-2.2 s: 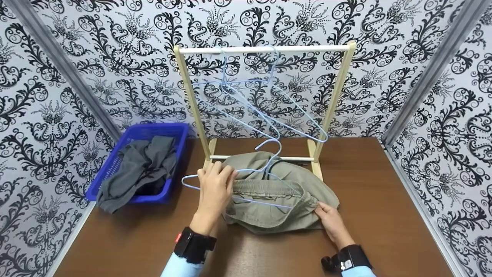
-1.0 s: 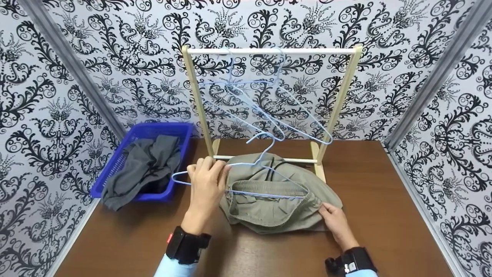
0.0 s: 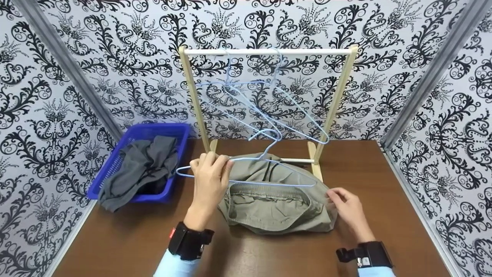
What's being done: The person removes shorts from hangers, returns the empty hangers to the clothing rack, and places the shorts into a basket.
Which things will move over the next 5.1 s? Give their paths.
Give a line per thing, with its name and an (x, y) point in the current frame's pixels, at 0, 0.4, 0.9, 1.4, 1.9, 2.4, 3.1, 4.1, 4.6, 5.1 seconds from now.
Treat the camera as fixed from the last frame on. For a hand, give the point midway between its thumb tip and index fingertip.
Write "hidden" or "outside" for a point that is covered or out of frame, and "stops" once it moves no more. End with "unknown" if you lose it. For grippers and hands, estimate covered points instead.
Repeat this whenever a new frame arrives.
light blue wire hanger: (250, 169) (261, 173) (270, 177) (274, 179) (285, 166) (300, 152) (323, 132) (348, 116) (343, 110) (333, 101)
left hand: (233, 164) (240, 166) (250, 171) (254, 170) (251, 165) (250, 167) (251, 170) (252, 172) stops
right hand: (329, 194) (330, 187) (327, 190) (331, 192) (342, 189) (350, 184) (373, 171) (395, 160) (385, 149) (377, 135)

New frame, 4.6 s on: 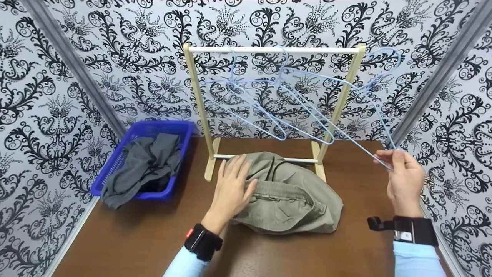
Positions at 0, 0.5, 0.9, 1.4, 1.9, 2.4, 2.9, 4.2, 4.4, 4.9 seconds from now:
light blue wire hanger: (348, 110) (338, 101) (334, 99) (328, 104) (324, 109) (328, 106) stops
left hand: (255, 172) (257, 172) (260, 174) (262, 176) (259, 178) (258, 184) (267, 197) (279, 218) (278, 214) (271, 202)
right hand: (391, 150) (384, 136) (377, 131) (371, 132) (368, 143) (356, 160) (340, 174) (326, 189) stops

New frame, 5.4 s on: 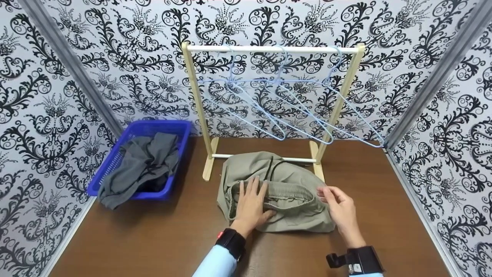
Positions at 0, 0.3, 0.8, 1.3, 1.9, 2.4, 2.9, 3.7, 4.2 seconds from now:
khaki shorts: (276, 193) (276, 193) (276, 193) (275, 193) (274, 196) (271, 199) (267, 201) (263, 204) (259, 207)
left hand: (272, 199) (276, 199) (279, 201) (279, 200) (278, 205) (271, 207) (262, 211) (258, 209) (255, 211)
right hand: (323, 190) (323, 191) (320, 191) (316, 192) (311, 193) (311, 194) (308, 196) (305, 198) (301, 200)

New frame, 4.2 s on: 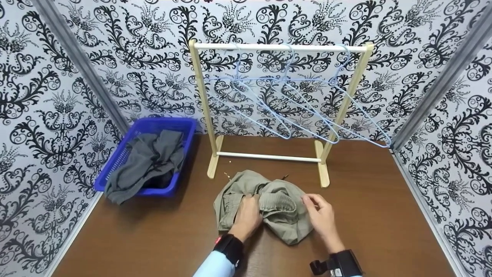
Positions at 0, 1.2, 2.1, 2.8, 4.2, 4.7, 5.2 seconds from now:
khaki shorts: (263, 205) (261, 197) (253, 184) (237, 164) (183, 142) (165, 145) (156, 144)
left hand: (259, 210) (249, 196) (238, 183) (214, 166) (159, 151) (144, 153) (138, 155)
right hand: (305, 199) (296, 198) (295, 193) (294, 192) (295, 189) stops

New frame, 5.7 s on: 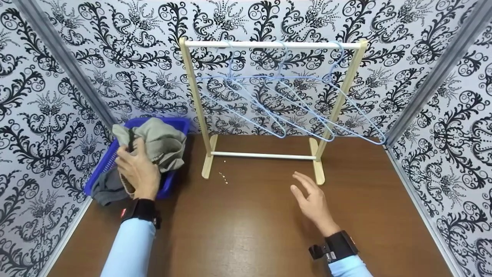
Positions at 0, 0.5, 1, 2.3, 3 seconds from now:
left hand: (146, 153) (160, 154) (167, 155) (158, 173) (160, 162)

